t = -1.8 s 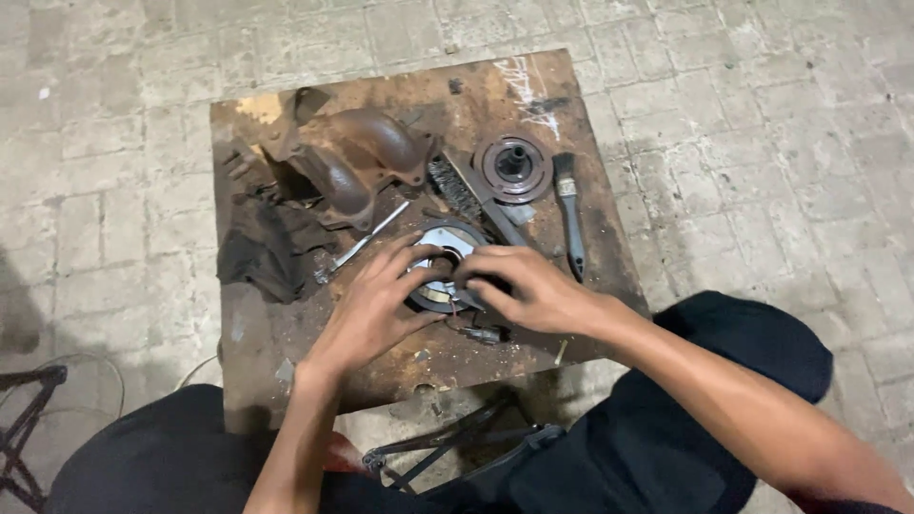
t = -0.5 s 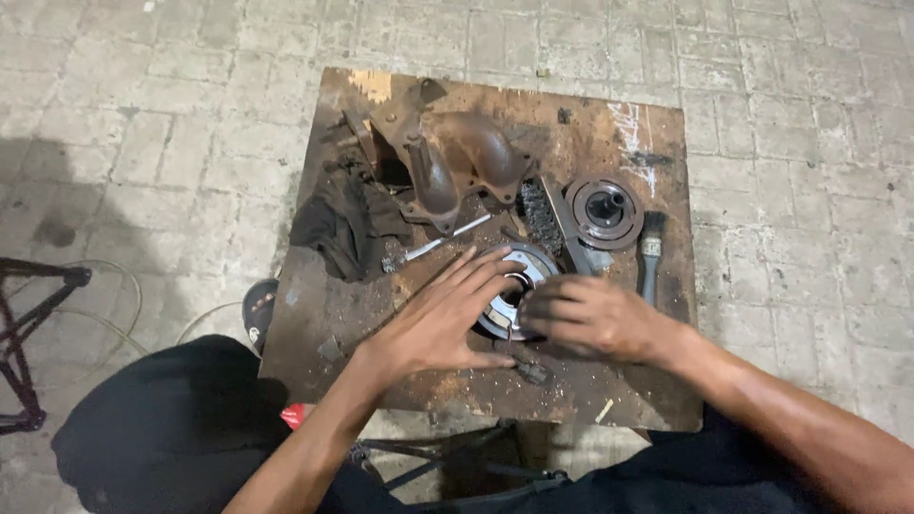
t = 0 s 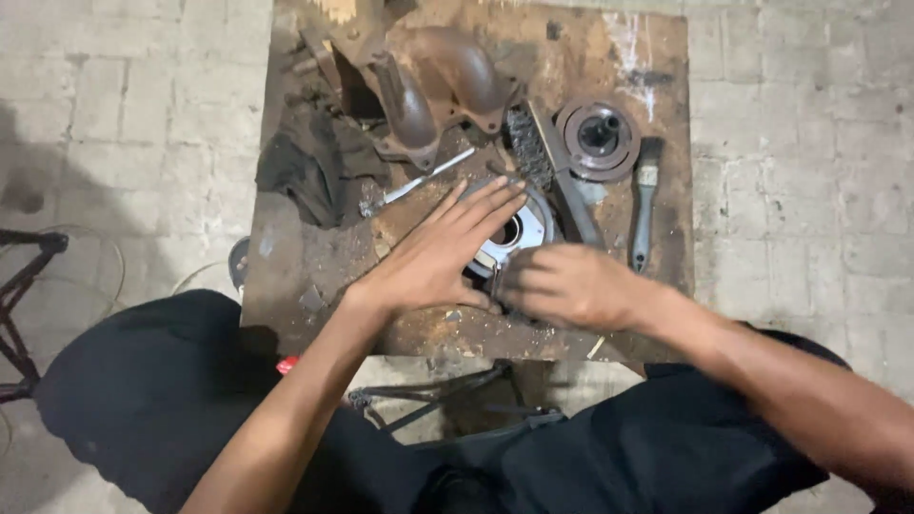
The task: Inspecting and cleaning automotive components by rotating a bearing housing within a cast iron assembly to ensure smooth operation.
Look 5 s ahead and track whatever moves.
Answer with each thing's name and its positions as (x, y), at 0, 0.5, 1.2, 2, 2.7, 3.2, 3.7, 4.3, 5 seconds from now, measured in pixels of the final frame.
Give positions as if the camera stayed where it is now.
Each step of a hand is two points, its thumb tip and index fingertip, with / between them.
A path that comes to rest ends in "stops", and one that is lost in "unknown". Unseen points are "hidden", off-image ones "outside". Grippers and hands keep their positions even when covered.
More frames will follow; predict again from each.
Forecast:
small dark abrasive pad: (504, 287) (512, 287) (553, 250) (514, 282) (504, 257) (503, 264) (497, 290) stops
left hand: (499, 315)/(500, 203) (513, 341)/(517, 198) (489, 300)/(494, 186) (487, 288)/(499, 199) (498, 298)/(507, 194) (499, 302)/(506, 192) (489, 298)/(508, 194) (480, 295)/(506, 186) (476, 281)/(509, 190)
right hand: (526, 308)/(514, 297) (527, 301)/(515, 281) (540, 277)/(528, 266) (533, 291)/(515, 284) (522, 271)/(509, 262) (519, 284)/(505, 269) (510, 300)/(497, 288) stops

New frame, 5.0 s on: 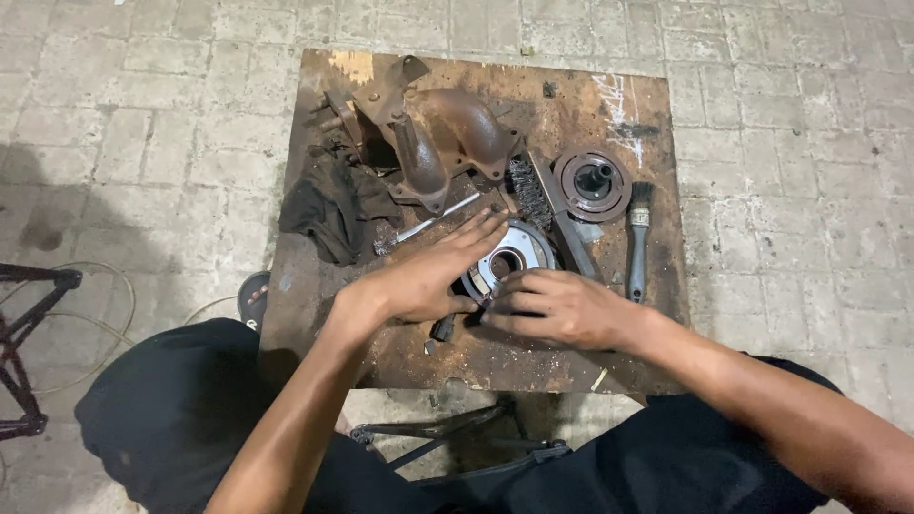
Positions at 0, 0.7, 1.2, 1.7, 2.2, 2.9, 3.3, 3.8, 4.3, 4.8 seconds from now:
small dark abrasive pad: (496, 310) (512, 275) (502, 304) (497, 310) (495, 306) (497, 305) (502, 302) (497, 308) (512, 292) (508, 304)
right hand: (512, 325)/(493, 319) (517, 300)/(505, 286) (519, 323)/(497, 311) (515, 333)/(496, 328) (511, 330)/(494, 325) (514, 326)/(498, 319) (509, 324)/(508, 314) (498, 334)/(497, 327) (514, 315)/(510, 304) (513, 329)/(508, 318)

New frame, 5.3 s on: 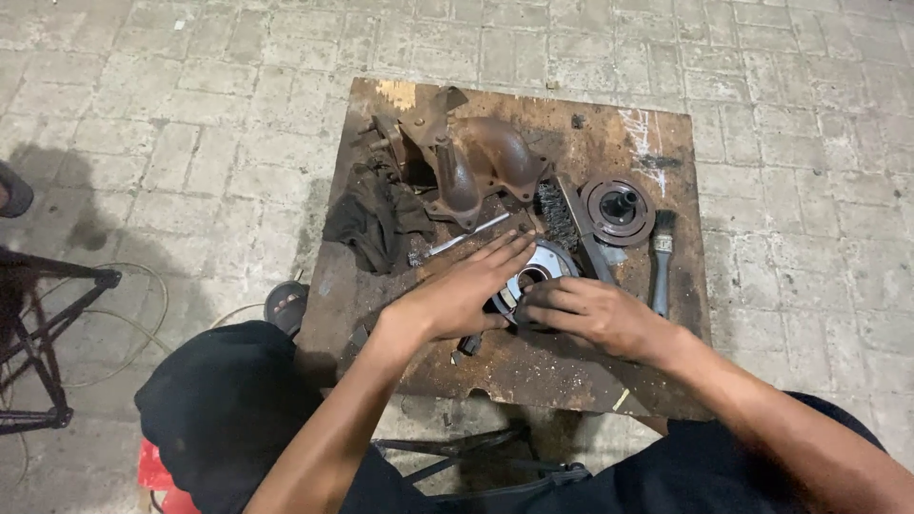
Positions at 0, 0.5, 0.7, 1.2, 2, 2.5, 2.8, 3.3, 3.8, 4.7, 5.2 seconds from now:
small dark abrasive pad: (527, 310) (522, 312) (527, 306) (538, 286) (521, 311) (518, 319) (519, 320) (533, 292) (549, 293) (541, 305) (535, 304)
right hand: (549, 316)/(522, 313) (545, 329)/(520, 323) (552, 321)/(524, 311) (554, 303)/(527, 292) (539, 323)/(515, 317) (535, 333)/(512, 326) (538, 330)/(511, 325) (547, 311)/(521, 299) (545, 319)/(529, 313) (535, 323)/(528, 315) (535, 319)/(529, 312)

